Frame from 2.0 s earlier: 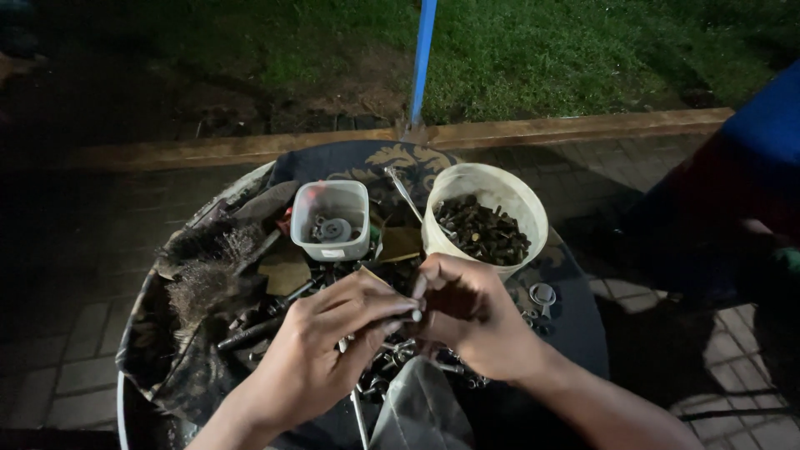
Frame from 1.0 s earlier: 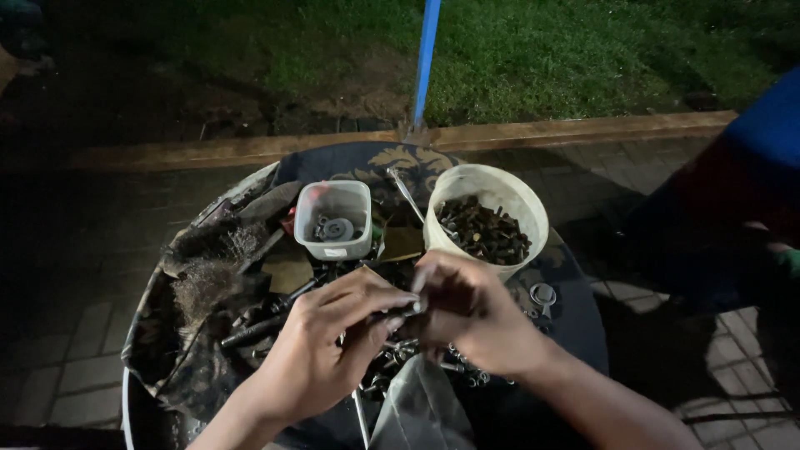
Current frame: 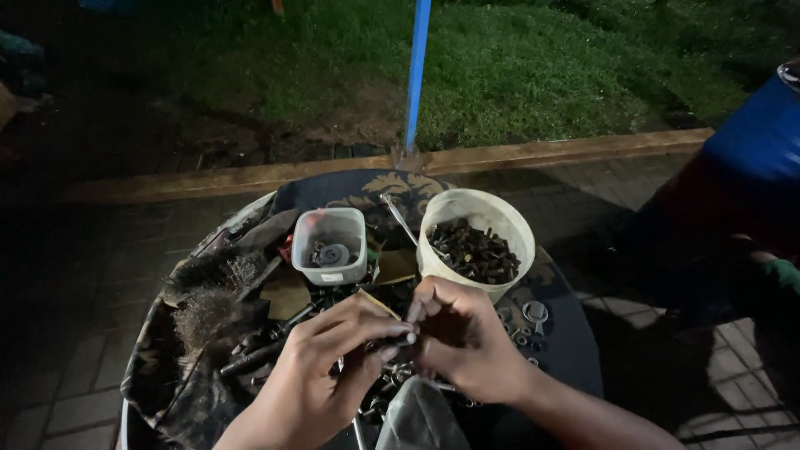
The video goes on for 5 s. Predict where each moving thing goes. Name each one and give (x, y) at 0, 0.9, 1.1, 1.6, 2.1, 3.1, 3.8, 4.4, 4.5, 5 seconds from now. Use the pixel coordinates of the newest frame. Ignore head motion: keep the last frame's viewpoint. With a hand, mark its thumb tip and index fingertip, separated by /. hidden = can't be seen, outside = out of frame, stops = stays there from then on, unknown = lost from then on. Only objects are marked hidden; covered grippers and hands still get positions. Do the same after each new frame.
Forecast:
small silver metal bolt: (405, 339) (403, 332) (402, 329) (400, 326) (401, 327) (404, 326) (403, 328) (406, 324) stops
small dark piece of sandpaper: (419, 328) (415, 322) (414, 318) (414, 316) (417, 318) (416, 315) (415, 318) (419, 313) stops
left hand: (394, 345)/(410, 327) (394, 343)/(407, 325) (390, 340)/(406, 322) (392, 337)/(403, 321) (391, 337)/(404, 321) (388, 335)/(404, 321) (386, 336)/(407, 320) (389, 333)/(409, 313) stops
right hand: (402, 343)/(417, 335) (397, 325)/(411, 328) (404, 316)/(410, 318) (399, 318)/(408, 315) (394, 325)/(404, 322) (396, 320)/(407, 319) (400, 322)/(405, 315) (397, 318)/(413, 314) (401, 312)/(416, 307) (403, 321)/(414, 307)

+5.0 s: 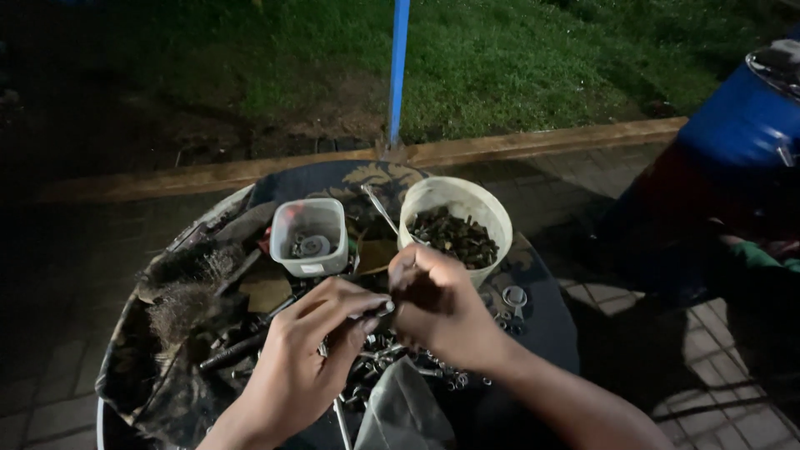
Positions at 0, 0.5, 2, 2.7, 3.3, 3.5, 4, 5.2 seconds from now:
small silver metal bolt: (384, 307) (384, 307) (384, 321) (382, 318) (390, 320) (389, 318) (389, 315) (384, 333)
left hand: (370, 320)/(387, 298) (363, 323)/(385, 300) (362, 324)/(382, 311) (363, 320)/(380, 305) (370, 322)/(387, 306) (370, 321)/(387, 306) (371, 321)/(385, 305) (382, 340)/(389, 317)
right hand: (382, 307)/(393, 293) (373, 310)/(394, 300) (401, 286)/(400, 272) (380, 323)/(397, 323) (386, 327)/(404, 331) (381, 324)/(402, 329) (383, 329)/(402, 325) (399, 319)/(397, 310)

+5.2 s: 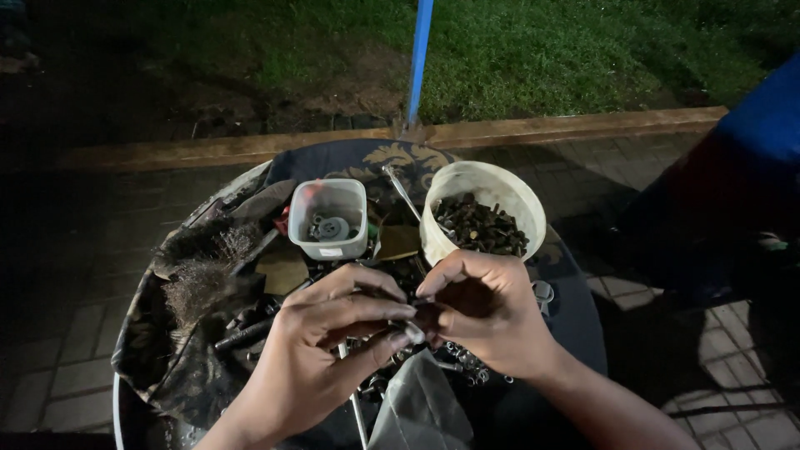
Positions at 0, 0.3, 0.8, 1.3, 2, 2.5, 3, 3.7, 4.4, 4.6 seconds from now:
small silver metal bolt: (411, 330) (393, 312) (413, 315) (407, 308) (407, 305) (411, 308) stops
left hand: (409, 337)/(417, 313) (394, 321)/(402, 300) (395, 323)/(413, 301) (387, 320)/(408, 294) (383, 316)/(404, 292) (388, 321)/(409, 300) (394, 320)/(412, 303) (392, 322)/(416, 300) stops
right hand: (425, 313)/(424, 304) (432, 309)/(427, 298) (405, 311)/(423, 311) (405, 316)/(426, 317) (402, 310)/(427, 312) (405, 306)/(431, 309) (411, 299)/(430, 312) stops

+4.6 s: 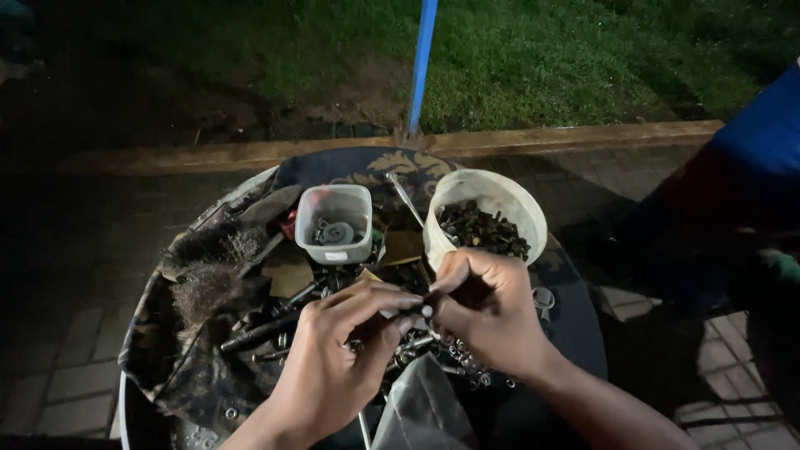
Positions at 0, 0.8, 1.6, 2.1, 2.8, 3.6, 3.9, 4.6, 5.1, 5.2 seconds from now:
small silver metal bolt: (422, 311) (421, 313) (414, 317) (407, 315) (423, 321) (425, 321) (426, 324) (411, 314) (411, 305) (407, 301)
small dark piece of sandpaper: (432, 299) (432, 304) (429, 290) (419, 301) (429, 309) (431, 302) (428, 282) (418, 302) (419, 297) (418, 292)
left hand: (402, 321)/(425, 300) (410, 321)/(425, 303) (403, 316)/(413, 303) (397, 317)/(404, 299) (412, 324)/(419, 307) (409, 327)/(420, 304) (413, 330)/(427, 314) (396, 322)/(407, 289) (395, 312)/(406, 295) (390, 309)/(403, 289)
right hand: (420, 299)/(442, 310) (418, 313)/(444, 317) (428, 288)/(432, 286) (422, 319)/(424, 308) (411, 320)/(435, 317) (424, 314)/(447, 302) (427, 281)/(444, 281) (413, 316)/(417, 306) (411, 320)/(415, 302) (413, 316)/(419, 300)

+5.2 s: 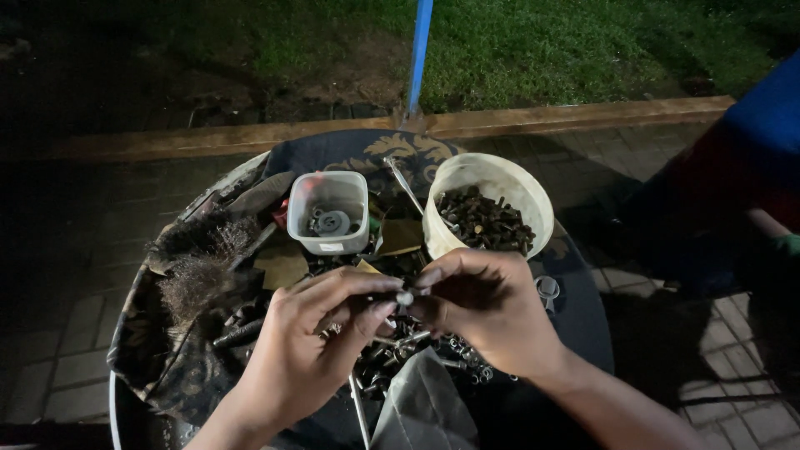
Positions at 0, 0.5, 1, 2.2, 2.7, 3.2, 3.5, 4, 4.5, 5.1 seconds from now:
small silver metal bolt: (404, 299) (418, 309) (423, 311) (424, 317) (424, 322) (428, 325) (429, 336) (416, 329) (424, 326) (424, 310)
small dark piece of sandpaper: (416, 289) (426, 294) (428, 299) (432, 299) (428, 306) (434, 303) (436, 274) (427, 304) (430, 306) (432, 296)
left hand: (386, 308)/(400, 286) (392, 316)/(409, 296) (401, 321)/(414, 306) (407, 330)/(419, 323) (406, 335)/(419, 324) (411, 335)/(423, 328) (414, 342)/(430, 333) (399, 325)/(415, 314) (408, 330)/(415, 312) (405, 319)/(412, 304)
right hand: (411, 314)/(417, 297) (414, 301)/(423, 295) (420, 305)/(436, 309) (416, 309)/(451, 301) (424, 333)/(452, 317) (430, 316)/(463, 298) (440, 274)/(470, 270) (440, 308)/(430, 296) (418, 313)/(444, 317) (422, 297)/(451, 309)

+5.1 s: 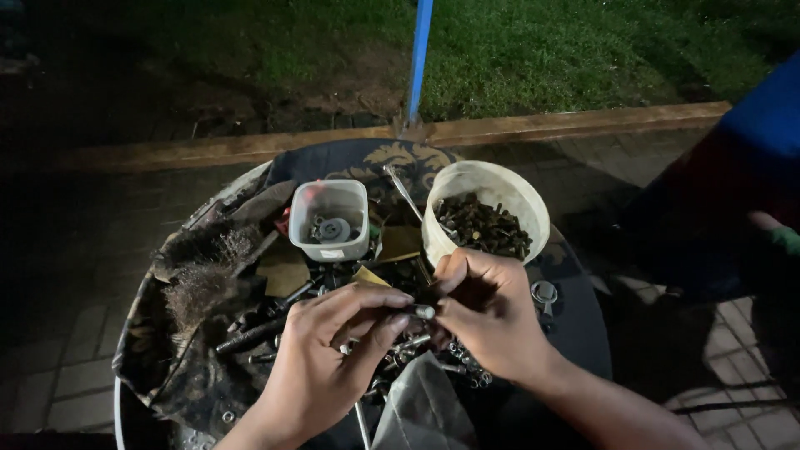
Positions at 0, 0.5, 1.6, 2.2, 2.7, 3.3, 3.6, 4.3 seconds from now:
small silver metal bolt: (422, 311) (421, 309) (403, 325) (400, 327) (394, 327) (415, 325) (422, 319) (421, 310)
small dark piece of sandpaper: (430, 297) (431, 298) (420, 311) (417, 308) (409, 306) (423, 315) (428, 302) (428, 304)
left hand: (404, 320)/(411, 305) (400, 321)/(410, 305) (397, 332)/(406, 306) (387, 324)/(401, 306) (384, 322)/(393, 308) (403, 328)/(406, 308) (409, 325)/(409, 304) (405, 315)/(410, 302)
right hand: (420, 298)/(449, 310) (424, 313)/(441, 312) (440, 326)/(433, 321) (409, 334)/(428, 319) (415, 323)/(401, 307) (416, 321)/(431, 326) (414, 305)/(431, 312) (419, 319)/(436, 320)

